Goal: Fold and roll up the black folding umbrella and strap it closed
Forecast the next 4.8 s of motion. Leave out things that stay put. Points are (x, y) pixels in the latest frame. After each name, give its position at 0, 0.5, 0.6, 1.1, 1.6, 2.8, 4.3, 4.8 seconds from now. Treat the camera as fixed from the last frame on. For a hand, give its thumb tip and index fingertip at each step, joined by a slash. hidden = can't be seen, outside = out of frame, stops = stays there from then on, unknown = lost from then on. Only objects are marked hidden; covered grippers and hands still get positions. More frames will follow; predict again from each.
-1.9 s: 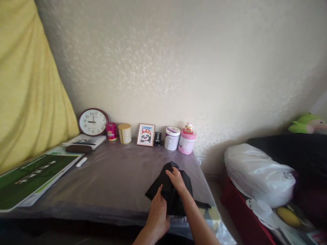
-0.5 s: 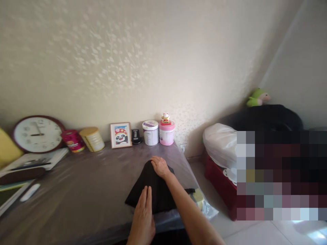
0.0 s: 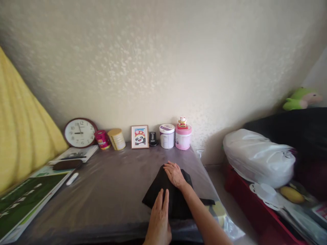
left hand: (160, 225)/(167, 193) (159, 218)/(164, 188) (158, 218)/(164, 187) (160, 222)/(166, 189) (163, 224)/(167, 190) (170, 220)/(171, 191) (149, 210)/(154, 188) (151, 210)/(154, 196)
right hand: (166, 170)/(163, 169) (193, 175)/(192, 176) (191, 174)/(189, 177) (190, 175)/(189, 182) (175, 163)/(175, 170) (158, 172)/(157, 170) (187, 173)/(184, 172) unknown

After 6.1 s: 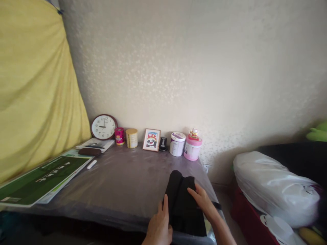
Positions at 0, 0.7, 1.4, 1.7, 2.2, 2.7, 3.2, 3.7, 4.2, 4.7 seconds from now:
black folding umbrella: (181, 201) (178, 204) (176, 201) (176, 203) (178, 203) (178, 202) (176, 200) (175, 202) (174, 198) (173, 199)
left hand: (164, 228)/(165, 195) (163, 230)/(162, 204) (164, 228)/(171, 201) (162, 225)/(169, 199) (162, 235)/(169, 199) (162, 235)/(168, 199) (164, 237)/(168, 202) (164, 226)/(165, 205) (166, 224)/(171, 198) (166, 224)/(169, 198)
right hand: (187, 187)/(187, 189) (169, 181)/(172, 177) (166, 188)/(162, 191) (170, 176)/(166, 178) (198, 187)/(198, 188) (191, 192)/(192, 193) (172, 179)/(172, 179) (167, 179)/(166, 181) (167, 188)/(163, 187) (172, 173)/(169, 172)

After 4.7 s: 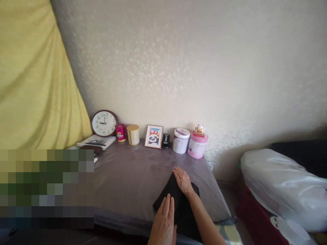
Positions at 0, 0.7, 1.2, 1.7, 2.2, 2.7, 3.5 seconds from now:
left hand: (171, 229)/(173, 200) (167, 236)/(171, 199) (164, 236)/(170, 199) (165, 238)/(169, 201) (162, 234)/(165, 199) (163, 232)/(167, 206) (163, 234)/(169, 201)
right hand: (176, 173)/(173, 171) (199, 182)/(197, 181) (196, 191)/(196, 195) (181, 178)/(180, 181) (173, 177)/(173, 176) (168, 185)/(164, 185) (165, 189)/(161, 191)

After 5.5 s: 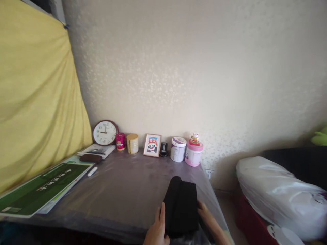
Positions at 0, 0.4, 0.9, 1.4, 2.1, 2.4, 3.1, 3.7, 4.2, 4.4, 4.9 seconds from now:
left hand: (161, 240)/(164, 203) (161, 240)/(164, 204) (161, 242)/(165, 206) (164, 242)/(161, 214) (162, 224)/(172, 207) (162, 225)/(170, 207) outside/(169, 205) (159, 243)/(167, 205) (163, 242)/(166, 212) (162, 240)/(164, 210) (174, 238)/(171, 205)
right hand: (193, 207)/(189, 200) (196, 194)/(195, 196) (175, 189)/(173, 187) (170, 186)/(169, 188) (170, 188)/(167, 187) (174, 178)/(171, 176) (197, 187)/(197, 187) (189, 197)/(188, 196) (172, 187)/(174, 182) (170, 188)/(174, 182) (167, 191)/(164, 190)

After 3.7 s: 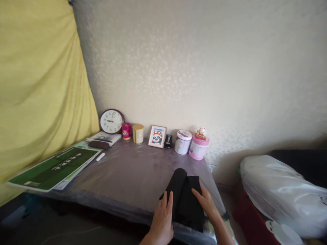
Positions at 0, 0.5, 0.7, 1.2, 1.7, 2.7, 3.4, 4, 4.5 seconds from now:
left hand: (162, 225)/(171, 194) (166, 224)/(169, 199) (165, 223)/(167, 198) (176, 223)/(175, 194) (166, 219)/(174, 195) (164, 223)/(172, 194) (164, 225)/(171, 194) (164, 224)/(166, 197) (172, 220)/(175, 197)
right hand: (193, 188)/(191, 187) (176, 177)/(178, 173) (174, 178)/(177, 173) (171, 181)/(169, 179) (179, 173)/(176, 169) (200, 188)/(198, 189) (184, 181)/(183, 180) (174, 179)/(176, 175) (170, 179)/(168, 184)

